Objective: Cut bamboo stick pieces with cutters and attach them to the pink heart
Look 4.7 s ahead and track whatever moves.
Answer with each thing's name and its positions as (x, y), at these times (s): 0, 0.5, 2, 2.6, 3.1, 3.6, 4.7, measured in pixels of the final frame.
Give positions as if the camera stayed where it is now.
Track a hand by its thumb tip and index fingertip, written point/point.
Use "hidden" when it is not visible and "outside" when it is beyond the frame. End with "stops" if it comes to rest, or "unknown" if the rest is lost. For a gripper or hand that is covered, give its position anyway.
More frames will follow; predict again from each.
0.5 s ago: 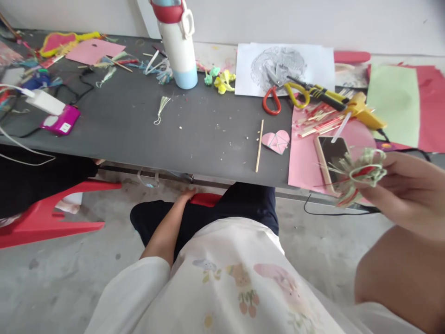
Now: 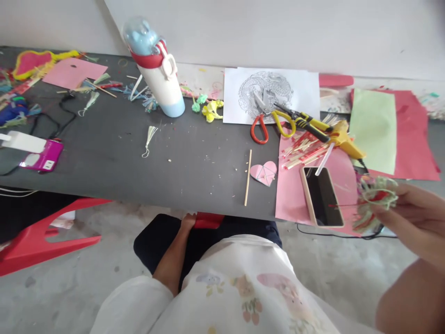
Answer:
bunch of green and red tassels: hidden hidden (301, 238) (328, 238) (388, 259) (357, 211) (385, 259)
smartphone in a cream case: (323, 196) (323, 196) (323, 196) (323, 196) (323, 196) (325, 196) (336, 224)
red plastic chair: (207, 221) (206, 225) (219, 225) (219, 225) hidden hidden hidden
left hand: (200, 212)/(196, 209) (191, 213)/(188, 210) (198, 266)/(202, 260) (219, 268)/(221, 253) (280, 255)/(283, 240) (318, 211)/(319, 190) (324, 215)/(297, 187)

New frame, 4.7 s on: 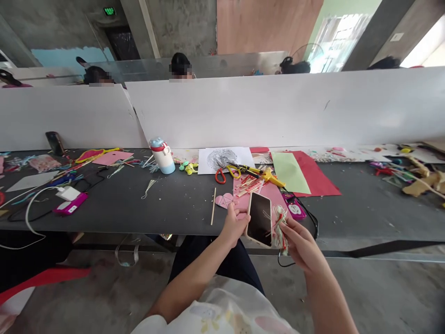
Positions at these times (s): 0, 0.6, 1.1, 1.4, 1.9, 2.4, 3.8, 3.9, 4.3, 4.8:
bunch of green and red tassels: (280, 229) (275, 220) (234, 210) (224, 207) (217, 210) (210, 211) (272, 260) (278, 270) (305, 285) (358, 303)
smartphone in a cream case: (260, 219) (189, 248) (106, 237) (102, 223) (112, 213) (120, 208) stops
left hand: (253, 215)/(240, 203) (174, 249)/(170, 235) (92, 244)/(84, 239) (89, 229)/(84, 222) (104, 212)/(98, 207) (126, 216)/(108, 200) (175, 259)/(181, 253) (175, 266)/(182, 260) (171, 278)/(178, 271) (198, 278)/(201, 275)
right hand: (277, 222)/(272, 219) (271, 219)/(274, 218) (232, 210)/(236, 210) (221, 207)/(227, 210) (215, 208)/(218, 210) (209, 210)/(211, 212) (270, 258)/(268, 256) (277, 268)/(276, 265) (302, 290)/(304, 282) (353, 300)/(352, 297)

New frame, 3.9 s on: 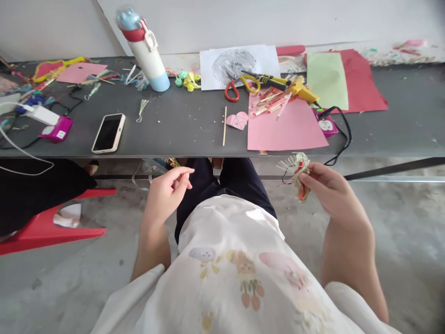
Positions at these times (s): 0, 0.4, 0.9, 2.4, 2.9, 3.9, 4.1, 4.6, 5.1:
bunch of green and red tassels: (299, 174) (328, 184) (372, 196) (256, 121) (251, 123) stops
bamboo stick: (225, 126) (225, 126) (225, 126) (222, 122) (220, 124) (206, 110) (202, 107) (194, 111) (192, 127)
left hand: (187, 176)/(192, 172) (184, 185)/(191, 181) (211, 186)/(214, 185) (222, 133)/(218, 139) (214, 133)/(213, 137) (201, 129)/(205, 126) (195, 117)/(204, 119) (187, 120)/(195, 118) (186, 129)/(192, 126)
right hand: (299, 173)/(295, 172) (324, 188)/(322, 183) (368, 195)/(365, 193) (257, 118)/(255, 122) (251, 125)/(255, 120) (214, 88)/(213, 89) (209, 88)/(208, 86) (208, 93)/(209, 98) (213, 121)/(211, 124)

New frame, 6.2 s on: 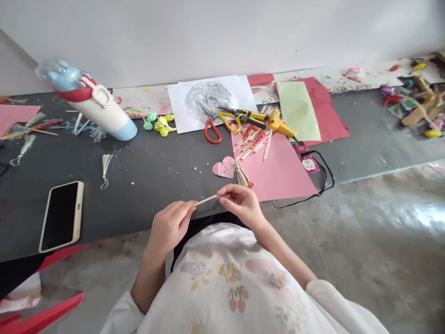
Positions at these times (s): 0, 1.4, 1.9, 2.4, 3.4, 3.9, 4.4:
bamboo stick: (198, 203) (258, 199) (252, 197) (237, 196) (223, 195) (227, 196) (229, 200)
left hand: (192, 210)/(196, 205) (258, 197)/(253, 204) (251, 199)/(247, 205) (234, 199)/(234, 203) (220, 200)/(221, 206) (226, 200)/(227, 208) (219, 206)/(227, 203)
right hand: (220, 199)/(219, 195) (278, 181)/(276, 179) (268, 183)/(267, 180) (256, 184)/(252, 185) (240, 184)/(239, 186) (242, 185)/(246, 186) (244, 193)/(254, 189)

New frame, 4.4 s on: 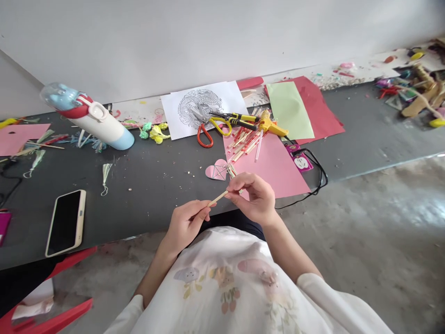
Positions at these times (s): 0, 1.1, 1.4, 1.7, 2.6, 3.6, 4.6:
bamboo stick: (213, 201) (174, 223) (150, 239) (137, 247) (141, 243) (143, 238) (149, 238)
left hand: (207, 208)/(215, 205) (168, 227)/(178, 222) (144, 246)/(156, 237) (132, 254)/(146, 245) (138, 245)/(147, 254) (136, 244)/(151, 240) (142, 245)/(162, 244)
right hand: (226, 194)/(234, 190) (194, 216)/(189, 212) (165, 227)/(162, 226) (153, 230)/(149, 234) (157, 227)/(155, 230) (161, 222)/(158, 223) (156, 223)/(159, 218)

